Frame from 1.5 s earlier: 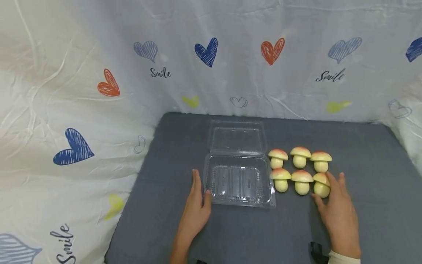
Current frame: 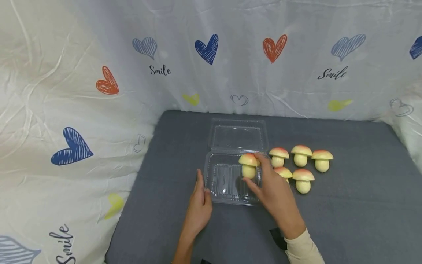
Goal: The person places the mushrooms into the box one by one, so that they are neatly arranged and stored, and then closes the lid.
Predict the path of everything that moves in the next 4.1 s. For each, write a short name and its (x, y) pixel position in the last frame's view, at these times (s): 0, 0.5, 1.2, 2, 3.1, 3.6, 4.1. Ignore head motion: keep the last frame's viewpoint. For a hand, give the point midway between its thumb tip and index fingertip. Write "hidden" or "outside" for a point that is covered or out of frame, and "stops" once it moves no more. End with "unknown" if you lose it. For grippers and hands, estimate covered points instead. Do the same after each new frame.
yellow mushroom with red-tipped cap: (249, 165) (234, 168) (225, 169) (222, 168) stops
right hand: (249, 167) (233, 170) (223, 171) (219, 171) (285, 156) (301, 174) (300, 179)

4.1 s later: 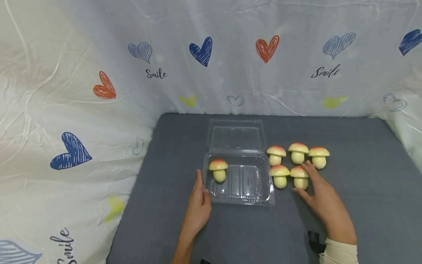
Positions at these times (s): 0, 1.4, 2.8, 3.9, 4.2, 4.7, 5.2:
yellow mushroom with red-tipped cap: (300, 177) (288, 163) (239, 169) stops
right hand: (297, 176) (286, 165) (236, 170) (233, 171) (232, 170) (234, 168) (261, 159)

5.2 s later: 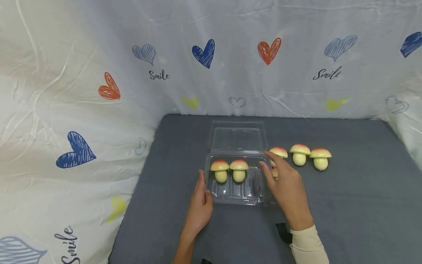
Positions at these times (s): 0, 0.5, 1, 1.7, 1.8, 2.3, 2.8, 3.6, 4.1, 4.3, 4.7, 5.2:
yellow mushroom with red-tipped cap: (274, 173) (274, 173) (279, 179) (281, 178) (282, 178) (287, 173) (272, 169) (257, 171) (255, 170) stops
right hand: (262, 159) (279, 169) (276, 179) (282, 179) (283, 178) (287, 173) (273, 170) (256, 171) (253, 172) stops

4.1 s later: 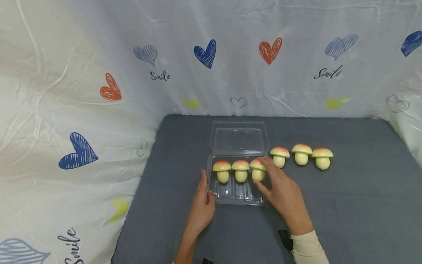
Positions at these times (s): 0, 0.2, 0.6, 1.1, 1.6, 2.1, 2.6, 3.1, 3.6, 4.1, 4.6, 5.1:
right hand: (257, 172) (256, 172) (256, 171) (255, 170) (255, 170) (253, 171) (254, 172) (258, 167) (278, 157) (304, 153) (319, 156) (321, 156)

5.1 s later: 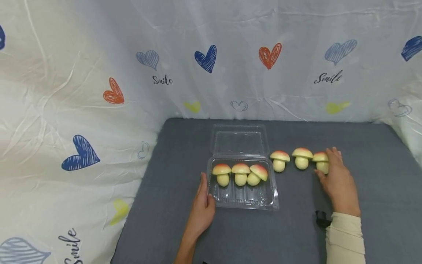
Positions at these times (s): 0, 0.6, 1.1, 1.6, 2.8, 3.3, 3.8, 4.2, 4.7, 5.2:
yellow mushroom with red-tipped cap: (321, 162) (321, 162) (327, 162) (329, 157) (290, 164) (266, 171) (243, 179) (235, 182) (227, 184) (224, 186)
right hand: (322, 160) (321, 160) (328, 161) (329, 157) (289, 165) (264, 172) (242, 180) (233, 184) (224, 187) (222, 189)

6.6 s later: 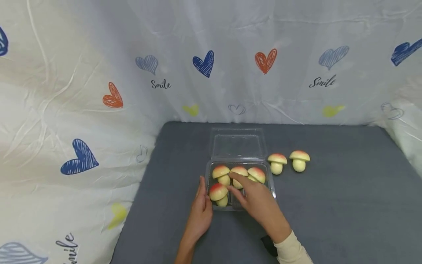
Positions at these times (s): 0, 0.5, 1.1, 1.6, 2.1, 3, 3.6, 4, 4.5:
yellow mushroom with red-tipped cap: (299, 161) (299, 161) (299, 161) (298, 160) (300, 160) (290, 155) (257, 170) (242, 182) (236, 189)
right hand: (228, 183) (271, 156) (296, 154) (295, 158) (298, 158) (289, 155) (256, 169) (240, 184) (234, 191)

